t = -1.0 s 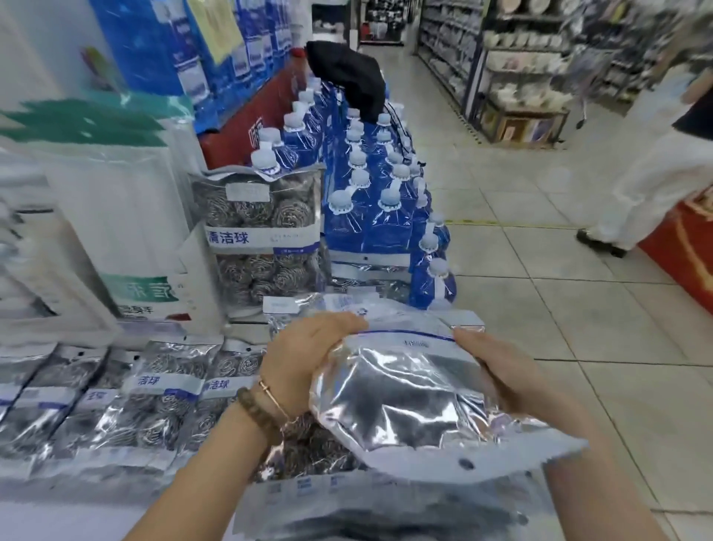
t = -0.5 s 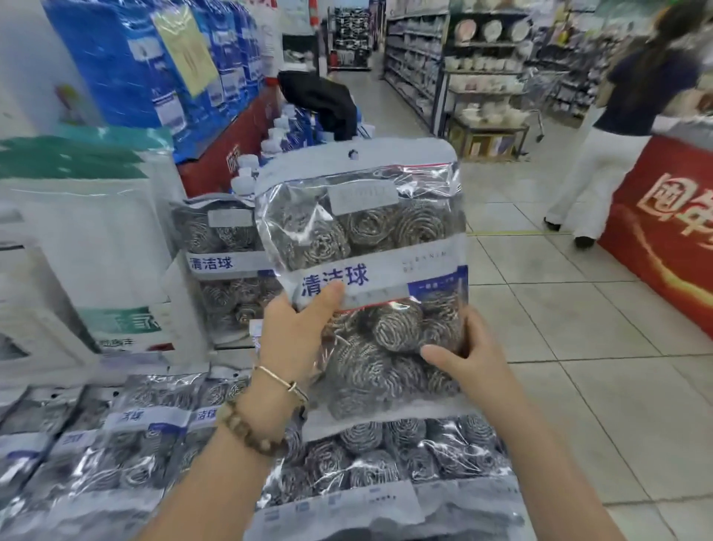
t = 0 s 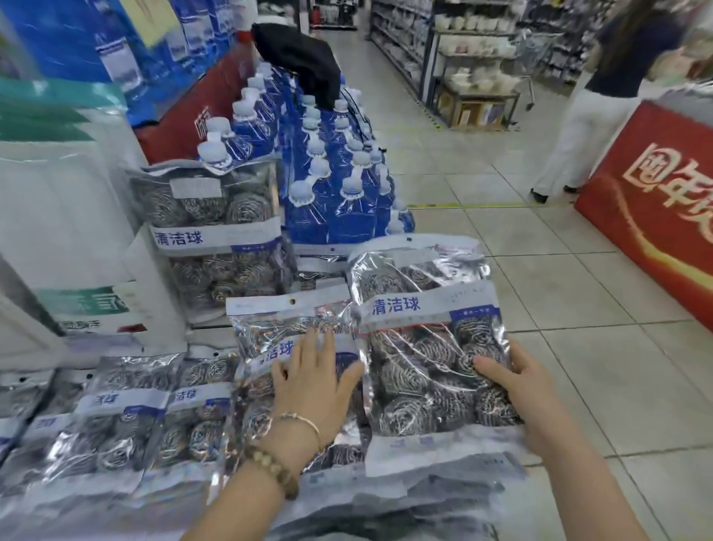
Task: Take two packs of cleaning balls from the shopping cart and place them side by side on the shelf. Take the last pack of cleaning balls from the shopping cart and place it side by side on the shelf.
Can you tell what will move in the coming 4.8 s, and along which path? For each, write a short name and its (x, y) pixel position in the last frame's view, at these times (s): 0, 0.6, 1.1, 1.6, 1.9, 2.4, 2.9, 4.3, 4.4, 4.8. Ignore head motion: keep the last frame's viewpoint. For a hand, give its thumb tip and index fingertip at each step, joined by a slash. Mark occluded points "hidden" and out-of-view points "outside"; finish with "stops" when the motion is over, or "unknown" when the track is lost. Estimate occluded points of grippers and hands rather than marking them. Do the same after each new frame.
large pack of steel cleaning balls: (431, 348) (428, 378) (436, 380) (431, 371) (433, 374) (443, 380) hidden hidden hidden hidden
left hand: (358, 356)/(326, 325) (357, 384)/(337, 335) (362, 383)/(340, 338) (357, 383)/(338, 339) (350, 379)/(329, 341) (263, 442)/(256, 415) outside outside outside outside
right hand: (469, 362)/(472, 342) (445, 369)/(471, 330) (381, 379)/(402, 327) (371, 376)/(393, 328) (366, 374)/(387, 327) (309, 419)/(300, 379) outside outside outside outside

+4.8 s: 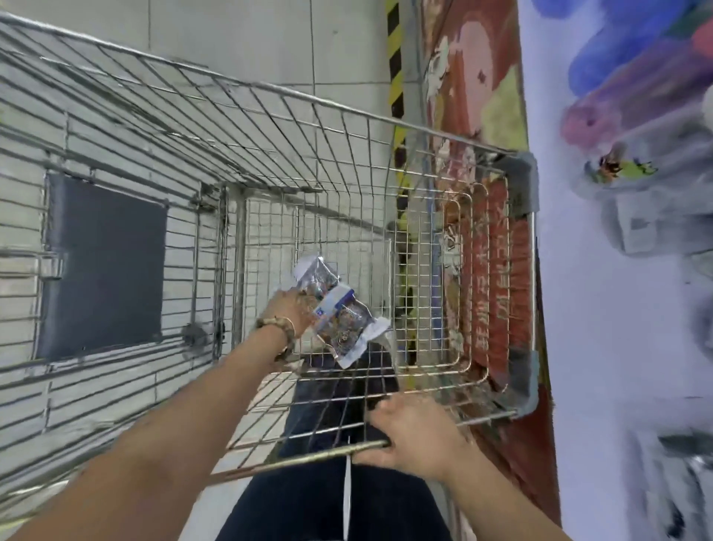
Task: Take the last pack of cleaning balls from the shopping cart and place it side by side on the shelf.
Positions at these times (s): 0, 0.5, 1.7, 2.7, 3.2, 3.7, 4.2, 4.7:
small pack of steel cleaning balls: (338, 310) (349, 323) (425, 305) outside outside outside outside outside
left hand: (315, 314)/(305, 295) (327, 313)/(299, 294) (400, 226)/(398, 226) outside outside outside outside outside
right hand: (352, 458)/(368, 415) (352, 451)/(372, 431) (459, 352)/(475, 293) outside outside outside outside outside

